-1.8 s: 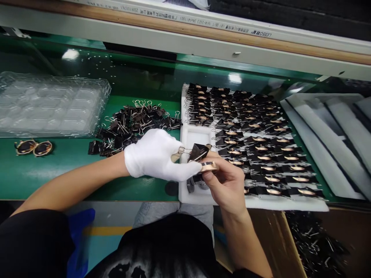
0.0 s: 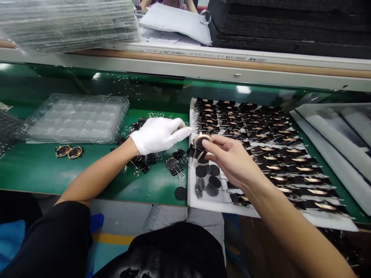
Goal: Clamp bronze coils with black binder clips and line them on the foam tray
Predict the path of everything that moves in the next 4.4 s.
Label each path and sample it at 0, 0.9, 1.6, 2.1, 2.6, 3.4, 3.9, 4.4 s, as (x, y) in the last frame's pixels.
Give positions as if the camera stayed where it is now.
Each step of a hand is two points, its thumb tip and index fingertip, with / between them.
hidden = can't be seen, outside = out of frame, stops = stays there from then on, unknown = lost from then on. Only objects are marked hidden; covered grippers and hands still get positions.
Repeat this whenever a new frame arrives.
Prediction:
bronze coil: (202, 142) (119, 148) (130, 198) (135, 199) (132, 191) (139, 213) (168, 258) outside
black binder clip: (196, 153) (115, 162) (119, 208) (127, 206) (124, 199) (136, 217) (159, 253) outside
left hand: (190, 134)/(180, 134) (115, 148)/(125, 153) (123, 206)/(127, 206) (121, 216)/(129, 208) (105, 203)/(123, 201) (133, 227)/(138, 222) outside/(164, 270) outside
right hand: (200, 139)/(198, 143) (166, 173)/(157, 178) (142, 180)/(157, 180) (123, 201)/(142, 204) (122, 194)/(136, 197) unknown

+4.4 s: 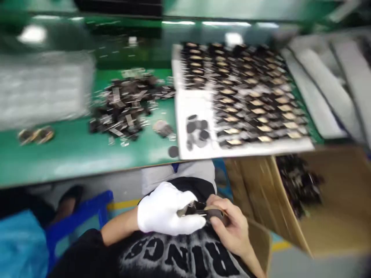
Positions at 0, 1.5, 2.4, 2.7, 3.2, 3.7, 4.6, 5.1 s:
bronze coil: (215, 214) hidden (149, 99) (109, 55) (132, 95) (136, 125) (170, 83) (126, 80)
black binder clip: (199, 208) hidden (133, 102) (91, 55) (109, 86) (128, 113) (156, 84) (110, 83)
black binder clip: hidden hidden hidden hidden hidden (144, 84) (183, 72) (146, 90)
right hand: (210, 214)/(208, 213) (217, 196)/(213, 194) (164, 108)/(164, 117) (137, 100)/(145, 108) (149, 104)/(151, 100) (144, 66)/(161, 65) (191, 15)/(177, 67) (145, 80)/(156, 109)

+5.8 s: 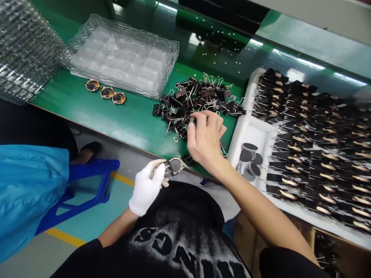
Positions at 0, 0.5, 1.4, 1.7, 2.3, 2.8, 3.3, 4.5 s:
bronze coil: (175, 165) (182, 166) (187, 160) (187, 161) (266, 139) (308, 124) (274, 120) (269, 122)
black binder clip: (167, 169) (174, 170) (178, 165) (179, 165) (236, 144) (290, 121) hidden (257, 120)
black binder clip: (187, 160) (191, 157) (195, 157) (194, 157) (268, 137) (303, 131) (274, 123) (278, 127)
left hand: (163, 164)/(164, 162) (173, 168)/(172, 170) (183, 162)/(177, 174) (184, 163)/(179, 175) (236, 157)/(236, 133) (307, 133)/(283, 128) (273, 125)/(260, 119) (126, 103)/(120, 95)
right hand: (192, 126)/(191, 118) (197, 125)/(205, 112) (199, 125)/(203, 117) (200, 125)/(203, 116) (296, 122)/(272, 115) (294, 150)/(267, 151) (279, 178)/(253, 177) (241, 174)/(243, 161)

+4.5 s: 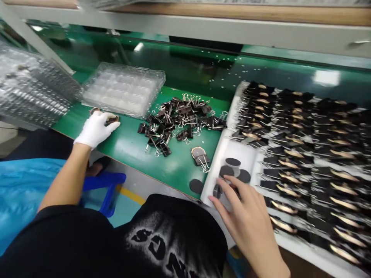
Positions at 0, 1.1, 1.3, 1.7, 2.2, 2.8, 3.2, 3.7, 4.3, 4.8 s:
bronze coil: (198, 153) (202, 170) (231, 167) (237, 164) (245, 170) (277, 183) (272, 195) (276, 200) (263, 180) (252, 157)
black binder clip: (202, 161) (216, 179) (244, 177) (248, 176) (254, 185) (290, 199) (298, 209) (293, 210) (271, 186) (258, 163)
black binder clip: hidden hidden hidden (211, 156) (225, 174) (240, 174) (258, 186) (265, 194) (260, 170) (243, 153)
left hand: (120, 124)/(116, 117) (202, 176)/(190, 159) (190, 142)/(175, 136) (207, 149)/(187, 159) (225, 184)/(203, 169) (232, 176)/(207, 171) (255, 180)/(219, 187) (267, 187)/(229, 194) (265, 181)/(241, 177) (248, 156)/(239, 150)
right hand: (214, 194)/(218, 179) (206, 182)/(207, 169) (235, 176)/(234, 166) (232, 172)/(234, 161) (237, 175)/(252, 170) (298, 203)/(300, 189) (311, 217)/(302, 217) (314, 226)/(326, 232) (283, 189)/(275, 183) (276, 177)/(298, 164)

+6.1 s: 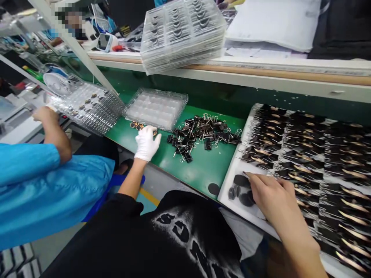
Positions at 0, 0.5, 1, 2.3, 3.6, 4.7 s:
bronze coil: hidden (148, 130) (148, 130) (148, 130) (145, 130) (221, 168)
bunch of black round pads: (242, 190) (247, 190) (255, 189) (207, 163) (210, 161) (210, 161)
black round pad: hidden hidden hidden hidden (246, 190) (224, 165)
left hand: (161, 134)/(159, 130) (248, 205)/(245, 179) (250, 200)/(249, 187) (214, 181)/(216, 159) (158, 137)/(149, 130) (224, 156)/(229, 159)
right hand: (256, 182)/(247, 175) (255, 181)/(250, 177) (272, 186)/(264, 184) (240, 184)/(236, 171) (249, 190)/(242, 187) (228, 181)/(220, 174)

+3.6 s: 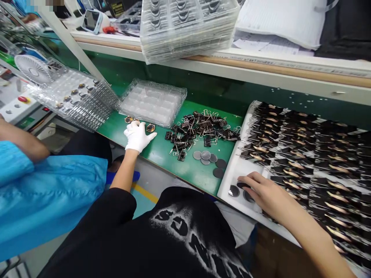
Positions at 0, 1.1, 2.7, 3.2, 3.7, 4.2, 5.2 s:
bronze coil: (141, 126) (226, 167) (261, 179) (273, 185) (277, 184) (291, 189) (271, 197)
black binder clip: hidden hidden (235, 168) (243, 171) (248, 177) (266, 192) (269, 200)
black round pad: (243, 185) (227, 164) (253, 181) (263, 186) (265, 183) (279, 187) (261, 195)
left hand: (155, 134)/(145, 125) (227, 154)/(230, 157) (236, 167)/(218, 170) (238, 172)/(219, 169) (241, 177)/(222, 177) (220, 138)/(210, 138) (235, 175)/(216, 170)
right hand: (246, 185)/(239, 182) (231, 179)/(224, 173) (252, 181)/(243, 172) (262, 185)/(258, 176) (266, 182)/(257, 175) (283, 183)/(268, 181) (255, 192)/(246, 188)

